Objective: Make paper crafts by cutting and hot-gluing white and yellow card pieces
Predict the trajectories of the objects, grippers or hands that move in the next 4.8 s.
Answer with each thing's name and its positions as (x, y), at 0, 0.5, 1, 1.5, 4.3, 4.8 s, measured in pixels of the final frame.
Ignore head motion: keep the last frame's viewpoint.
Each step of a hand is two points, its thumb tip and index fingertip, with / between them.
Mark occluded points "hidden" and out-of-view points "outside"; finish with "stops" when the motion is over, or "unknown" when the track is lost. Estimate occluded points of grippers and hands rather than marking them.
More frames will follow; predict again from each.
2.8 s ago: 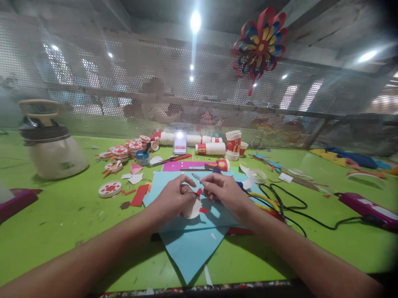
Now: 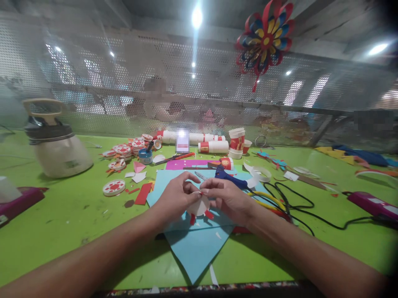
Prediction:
white card disc with red tabs: (200, 205) (195, 205) (199, 195) (199, 207) (198, 195) (199, 189)
left hand: (205, 194)/(199, 183) (201, 194)/(201, 182) (198, 187)/(198, 182) (205, 190)/(201, 193) (203, 190)/(200, 182) (200, 185)/(197, 178)
right hand: (202, 193)/(202, 190) (201, 197)/(194, 193) (208, 188)/(205, 187) (201, 190)/(203, 193) unknown

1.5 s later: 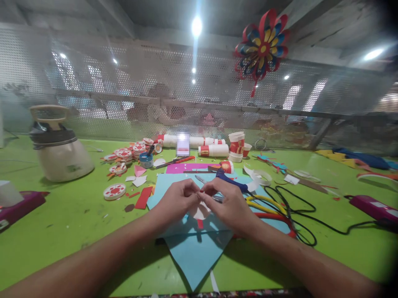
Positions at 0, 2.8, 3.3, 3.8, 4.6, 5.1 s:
white card disc with red tabs: (200, 211) (199, 199) (200, 193) (197, 186) (198, 180) (242, 146)
left hand: (205, 194)/(201, 197) (203, 194)/(200, 186) (200, 189)/(197, 182) (196, 181)/(194, 176) (192, 168)/(197, 173) (154, 137)/(151, 149)

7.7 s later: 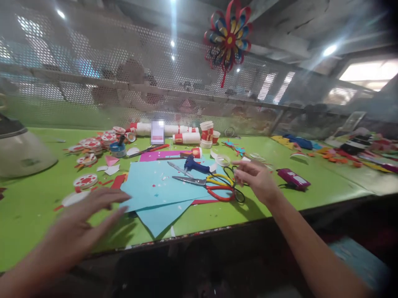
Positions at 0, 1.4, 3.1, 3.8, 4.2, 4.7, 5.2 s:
stack of colored card with light blue top sheets: (162, 191) (162, 185) (165, 190) (177, 178) (175, 183) (171, 180) (163, 180)
left hand: (123, 216)/(136, 200) (143, 191)/(138, 199) (145, 218)/(162, 196) (155, 179)/(154, 183) (152, 191)/(156, 192) (150, 179)/(148, 185) (150, 179)/(146, 187)
right hand: (233, 174)/(232, 171) (193, 202)/(190, 206) (208, 191)/(212, 196) (210, 189)/(211, 194) (207, 193)/(208, 197) (199, 196)/(196, 193) (173, 192)/(176, 197)

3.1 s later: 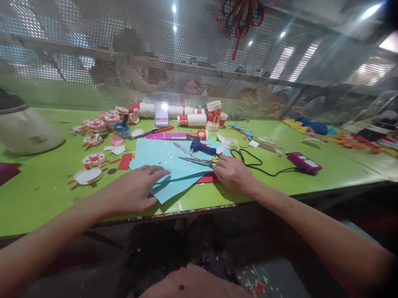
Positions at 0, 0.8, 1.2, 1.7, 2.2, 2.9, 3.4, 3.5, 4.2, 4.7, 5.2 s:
stack of colored card with light blue top sheets: (172, 168) (184, 156) (182, 161) (178, 158) (170, 157) (158, 137) (160, 138) (160, 139) (167, 144) (167, 144) (160, 143)
orange card sheet: hidden (164, 166) (165, 166) (167, 165) (163, 168) (164, 164) (164, 163) (164, 165) (177, 154) (177, 153) (175, 147)
yellow card sheet: hidden hidden hidden hidden hidden (127, 160) (127, 160) (127, 160) (127, 160) (127, 160) (166, 158)
left hand: (154, 192)/(169, 174) (161, 156)/(161, 160) (159, 167)/(163, 169) (157, 156)/(155, 162) (157, 156)/(153, 163) (123, 135)/(129, 137) (153, 189)/(158, 191) (153, 189)/(158, 188) (155, 153)/(159, 155) (156, 150)/(160, 152) (153, 157)/(158, 156)
right hand: (215, 171)/(218, 176) (217, 169)/(218, 173) (214, 172)/(215, 176) (206, 174)/(204, 172) (180, 170)/(183, 175) (189, 157)/(191, 162) (189, 157)/(191, 162) (189, 158)/(191, 164) (188, 162)/(187, 164) (176, 184)/(175, 185) (181, 167)/(181, 172)

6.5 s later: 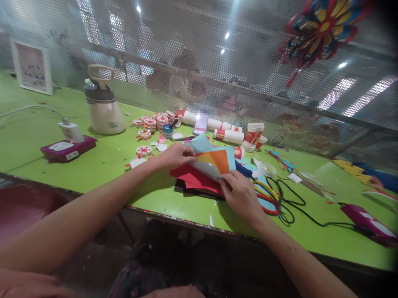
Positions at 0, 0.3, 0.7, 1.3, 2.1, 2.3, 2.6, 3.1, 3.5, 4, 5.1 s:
stack of colored card with light blue top sheets: (210, 151) (210, 152) (208, 150) (209, 154) (209, 150) (210, 149) (209, 149) (209, 151) (210, 148) (218, 149) (226, 165)
orange card sheet: (220, 160) (218, 164) (216, 162) (214, 166) (209, 164) (212, 161) (212, 161) (212, 163) (217, 160) (221, 158) (208, 177)
yellow card sheet: (207, 160) (204, 167) (202, 167) (200, 169) (200, 173) (202, 171) (201, 170) (199, 170) (198, 169) (204, 159) (198, 180)
left hand: (195, 160)/(194, 162) (195, 160)/(193, 164) (193, 161)/(192, 166) (193, 162)/(193, 168) (194, 159)/(194, 164) (195, 160)/(196, 164) (195, 163)/(194, 167) (192, 164)/(191, 168) (196, 161)/(193, 165) (199, 171)/(200, 180) (202, 174)/(206, 164)
right hand: (219, 181)/(218, 185) (219, 184)/(218, 182) (218, 179)/(217, 179) (212, 179)/(214, 187) (214, 180)/(211, 186) (216, 177)/(212, 181) (215, 177)/(212, 182) (214, 180)/(211, 187) (208, 184)/(207, 189) (213, 180)/(210, 184) (233, 191)/(235, 175)

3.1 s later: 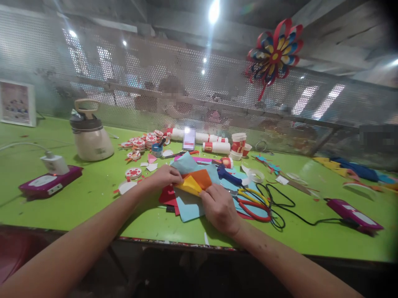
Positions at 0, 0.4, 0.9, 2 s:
stack of colored card with light blue top sheets: (195, 167) (196, 165) (203, 164) (212, 179)
orange card sheet: (201, 178) (206, 174) (209, 172) (199, 192)
yellow card sheet: (189, 186) (188, 186) (193, 175) (191, 197)
left hand: (182, 182)/(182, 186) (186, 178)/(183, 182) (188, 188)/(190, 197) (193, 190)/(196, 180)
right hand: (204, 195)/(203, 202) (199, 199)/(200, 205) (204, 195)/(202, 199) (224, 204)/(224, 186)

